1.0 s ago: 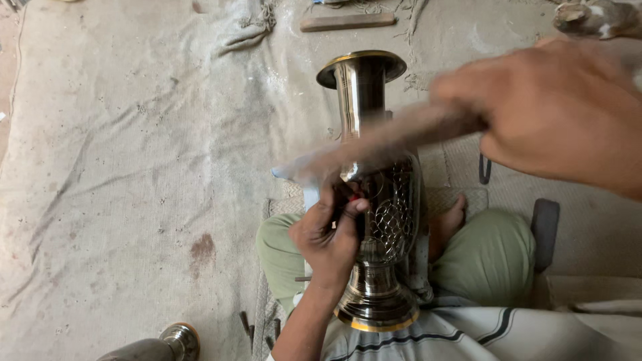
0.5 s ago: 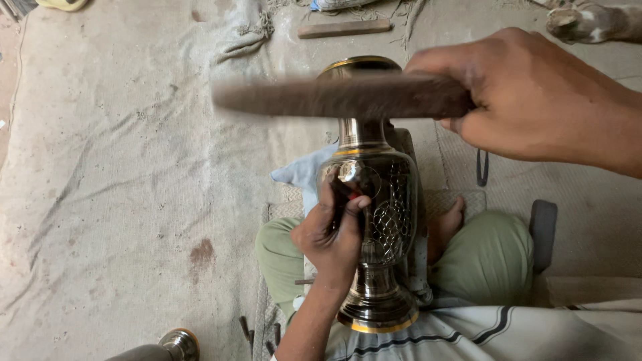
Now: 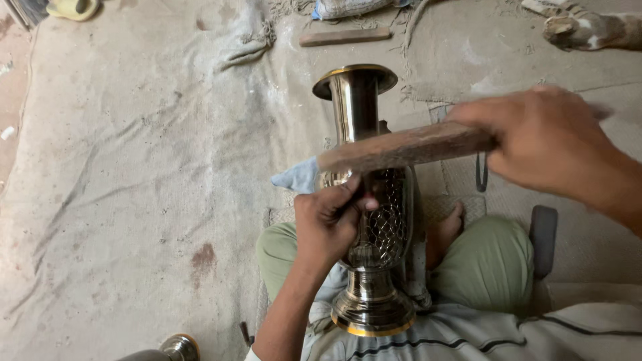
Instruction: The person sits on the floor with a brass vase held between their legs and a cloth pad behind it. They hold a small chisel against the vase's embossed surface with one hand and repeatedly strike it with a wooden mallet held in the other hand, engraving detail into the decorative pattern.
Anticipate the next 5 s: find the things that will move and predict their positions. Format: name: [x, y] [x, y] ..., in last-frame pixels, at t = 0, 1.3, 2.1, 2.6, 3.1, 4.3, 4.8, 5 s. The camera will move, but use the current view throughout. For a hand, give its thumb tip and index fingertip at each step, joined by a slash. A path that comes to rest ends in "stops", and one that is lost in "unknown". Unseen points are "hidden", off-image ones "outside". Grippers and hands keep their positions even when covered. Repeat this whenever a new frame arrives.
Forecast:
long wooden mallet stick: [451, 139] [448, 145] [438, 116] [489, 118] [448, 192] [446, 131] [466, 178] [422, 198]
small metal chisel: [359, 189] [361, 186] [355, 183] [390, 183] [392, 187] [356, 176] [394, 195] [404, 187]
left hand: [370, 189]/[374, 178] [361, 190]/[370, 164] [363, 191]/[352, 166] [376, 198]/[396, 169] [379, 199]/[404, 193] [359, 184]/[363, 167] [377, 205]/[401, 192] [388, 197]/[418, 173]
right hand: [485, 143]/[462, 117] [474, 153]/[454, 125] [474, 127]/[449, 107] [478, 175]/[471, 152] [460, 202]/[463, 180] [469, 145]/[452, 121] [454, 209]/[453, 188] [435, 225]/[434, 202]

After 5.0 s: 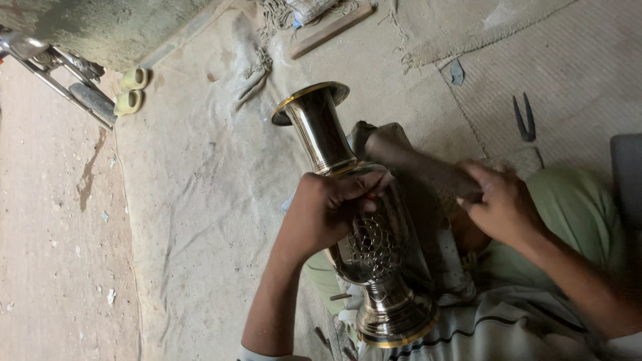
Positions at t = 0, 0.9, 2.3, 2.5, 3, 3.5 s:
long wooden mallet stick: [441, 174] [434, 133] [425, 164] [418, 108] [377, 48] [440, 148]
small metal chisel: [379, 189] [345, 194] [325, 187] [322, 188] [324, 187] [358, 184]
left hand: [368, 202]/[386, 172] [348, 201]/[346, 182] [340, 198]/[314, 174] [340, 196]/[312, 173] [332, 202]/[315, 175] [356, 191]/[365, 167]
right hand: [464, 200]/[456, 175] [453, 132]/[431, 123] [456, 179]/[441, 156] [444, 121]/[417, 99] [401, 115]/[382, 91] [460, 155]/[452, 129]

